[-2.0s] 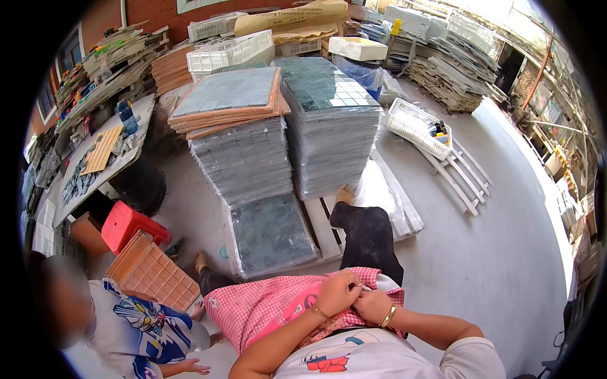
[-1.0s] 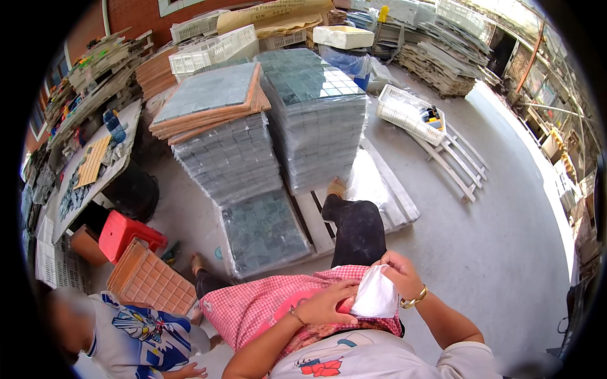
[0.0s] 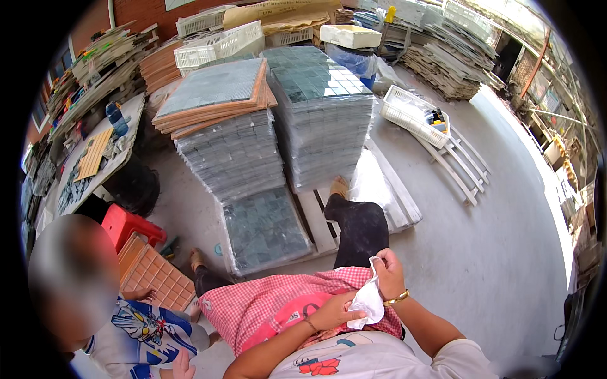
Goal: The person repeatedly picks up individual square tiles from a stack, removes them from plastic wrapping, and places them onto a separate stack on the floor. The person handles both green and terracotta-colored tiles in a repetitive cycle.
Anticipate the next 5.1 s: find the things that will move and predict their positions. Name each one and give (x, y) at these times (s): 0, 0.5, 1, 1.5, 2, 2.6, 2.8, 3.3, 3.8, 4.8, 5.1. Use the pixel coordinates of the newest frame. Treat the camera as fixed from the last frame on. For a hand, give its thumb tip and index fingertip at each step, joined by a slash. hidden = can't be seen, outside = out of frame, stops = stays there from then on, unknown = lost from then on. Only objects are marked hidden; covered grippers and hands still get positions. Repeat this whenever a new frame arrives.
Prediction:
white tissue: (367, 303) (306, 217) (189, 347) (186, 361) (95, 321) hidden hidden hidden hidden hidden hidden
green mesh-backed mosaic tile sheet: (212, 86) (212, 86) (212, 86) (212, 86) (212, 86) (212, 86) (212, 86) (205, 87) (201, 84) (197, 89) (203, 87)
left hand: (365, 309)/(370, 305) (360, 309)/(362, 305) (363, 305)/(370, 291) (369, 286)/(374, 274) (372, 284)/(376, 271) (360, 286)/(361, 275) (359, 300)/(362, 296) (276, 259)/(274, 256) (278, 254)/(276, 250) (268, 253)/(267, 251) (272, 251)/(270, 247)
right hand: (376, 258)/(376, 261) (326, 175)/(326, 179) (226, 338)/(208, 337) (222, 355)/(211, 356) (189, 344)/(163, 344) (169, 224)/(171, 220) (232, 107)/(235, 104) (220, 108)/(219, 92) (220, 95)/(213, 84) (206, 98)/(207, 90) (216, 106)/(215, 94)

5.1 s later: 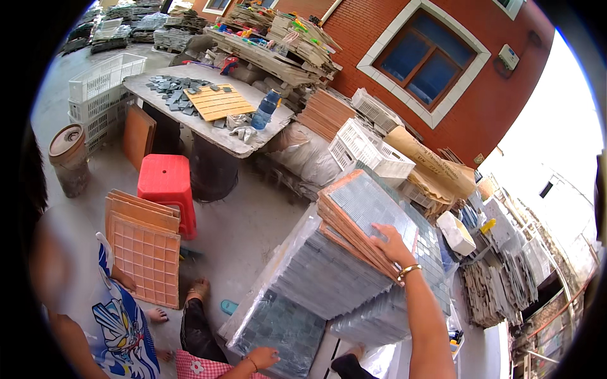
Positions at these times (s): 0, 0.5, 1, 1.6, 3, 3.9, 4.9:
green mesh-backed mosaic tile sheet: (374, 208) (377, 205) (434, 175) (304, 346) (279, 334) stops
left hand: (279, 359)/(277, 353) (282, 360)/(280, 353) (289, 355)/(287, 349) (273, 359)/(276, 356) (244, 320)/(239, 306) (248, 324)/(241, 310) (235, 342)/(228, 331)
right hand: (371, 239)/(375, 225) (380, 235)/(383, 229) (475, 158)/(477, 155) (345, 341)/(347, 336) (304, 354)/(315, 350) (295, 354)/(312, 352) (293, 368)/(305, 366)

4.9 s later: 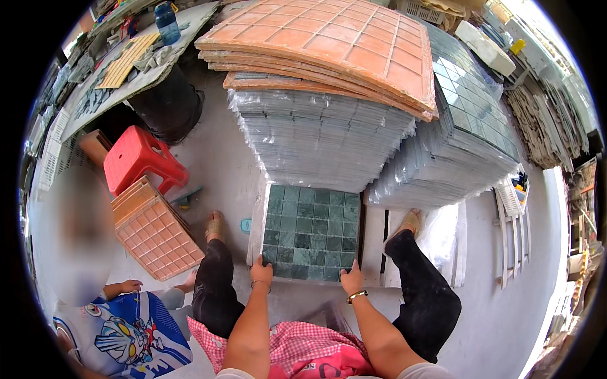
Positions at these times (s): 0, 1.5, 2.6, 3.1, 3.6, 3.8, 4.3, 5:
terracotta-colored grid tray: (332, 43) (284, 6) (140, 258) (155, 254) (160, 248) (159, 256) (163, 256) (153, 245)
left hand: (270, 264)/(260, 255) (275, 254)/(277, 239) (169, 265)/(171, 263) (182, 253)/(177, 244) (189, 248)/(185, 239) (192, 254)/(187, 245) (198, 258)/(192, 247) (184, 240)/(195, 233)
right hand: (342, 269)/(356, 260) (395, 29)/(383, 24) (291, 335)/(296, 330) (291, 329)/(296, 324) (291, 328)/(293, 322) (293, 325)/(294, 318) (307, 319)/(305, 315) (307, 318)/(307, 312)

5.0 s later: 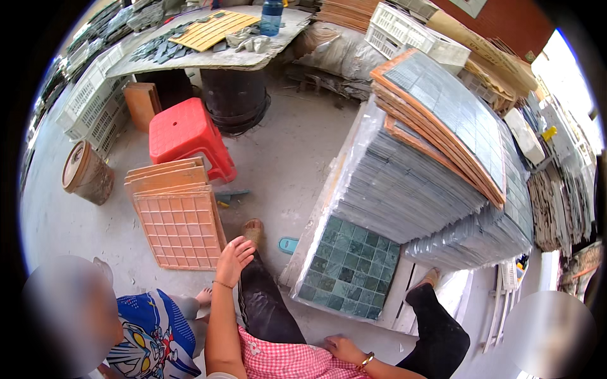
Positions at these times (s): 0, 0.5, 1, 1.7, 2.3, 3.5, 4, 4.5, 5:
clear plastic sheet: hidden hidden (450, 289) (461, 286) (383, 311) (342, 277) (349, 270) stops
left hand: (229, 243)/(241, 238) (299, 323)/(296, 313) (295, 317)/(291, 309) (303, 311)/(304, 301) (376, 315)/(380, 298) (307, 277)/(289, 285) (322, 283)/(320, 262) (327, 292)/(324, 270) (330, 286)/(329, 264)
right hand: (327, 346)/(326, 340) (399, 336)/(399, 318) (430, 308)/(435, 302) (454, 288)/(454, 287) (402, 338)/(407, 325) (384, 261)/(386, 261) (373, 280)/(374, 270) (369, 279)/(372, 264) (363, 291)/(370, 275)

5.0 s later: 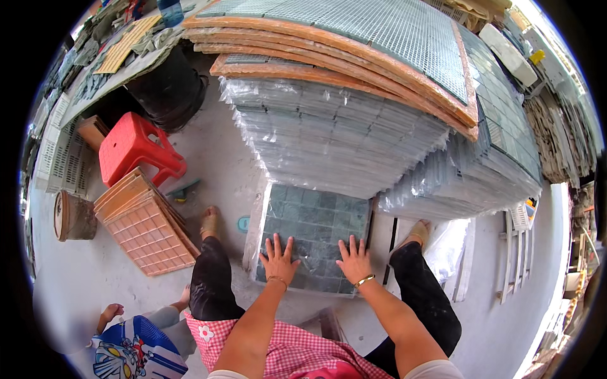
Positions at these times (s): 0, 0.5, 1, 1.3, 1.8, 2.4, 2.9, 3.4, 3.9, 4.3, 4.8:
green mesh-backed mosaic tile sheet: (365, 21) (365, 21) (365, 21) (342, 4) (342, 2) (348, 3) outside outside (347, 1) (341, 2) outside
left hand: (297, 261)/(290, 238) (300, 269)/(291, 249) (298, 289)/(293, 271) (301, 286)/(297, 268) (301, 282)/(297, 264) (304, 283)/(300, 264) (302, 284)/(298, 266) (303, 284)/(299, 264) (305, 284)/(301, 265) (307, 285)/(304, 265) (311, 281)/(307, 264)
right hand: (338, 261)/(342, 242) (331, 244)/(336, 217) (391, 57)/(395, 31) (388, 55)/(385, 30) (392, 58)/(394, 38) (381, 53)/(383, 21) (378, 46)/(372, 25) (385, 44)/(377, 27) (382, 42)/(386, 25) (381, 42)/(382, 30) (387, 43)/(387, 37)

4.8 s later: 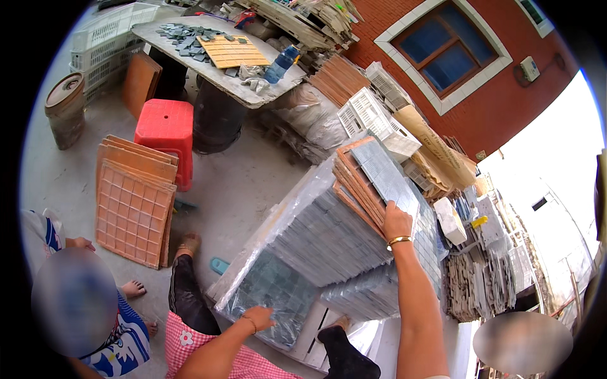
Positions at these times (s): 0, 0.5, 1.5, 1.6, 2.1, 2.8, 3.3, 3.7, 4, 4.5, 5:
green mesh-backed mosaic tile sheet: (386, 180) (390, 178) (385, 180) (386, 179) (387, 186) (392, 189) (396, 191) (394, 191) (390, 190) (377, 186) (382, 190)
left hand: (274, 323)/(271, 312) (277, 323)/(271, 314) (280, 321)/(278, 309) (300, 305)/(304, 293) (376, 216)/(388, 203) (377, 218)/(391, 218) (380, 223)/(393, 223) (379, 222)/(390, 220) (351, 165)/(356, 152) (316, 138)/(309, 143) (340, 152)/(334, 147)
right hand: (389, 213)/(390, 210) (396, 208)/(399, 207) (395, 209)/(398, 205) (392, 209)/(396, 206) (394, 228)/(401, 219) (389, 243)/(392, 227) (394, 245)/(400, 228) (392, 240)/(398, 226) (392, 234)/(401, 225) (399, 234)/(400, 227) (401, 235)/(401, 230)

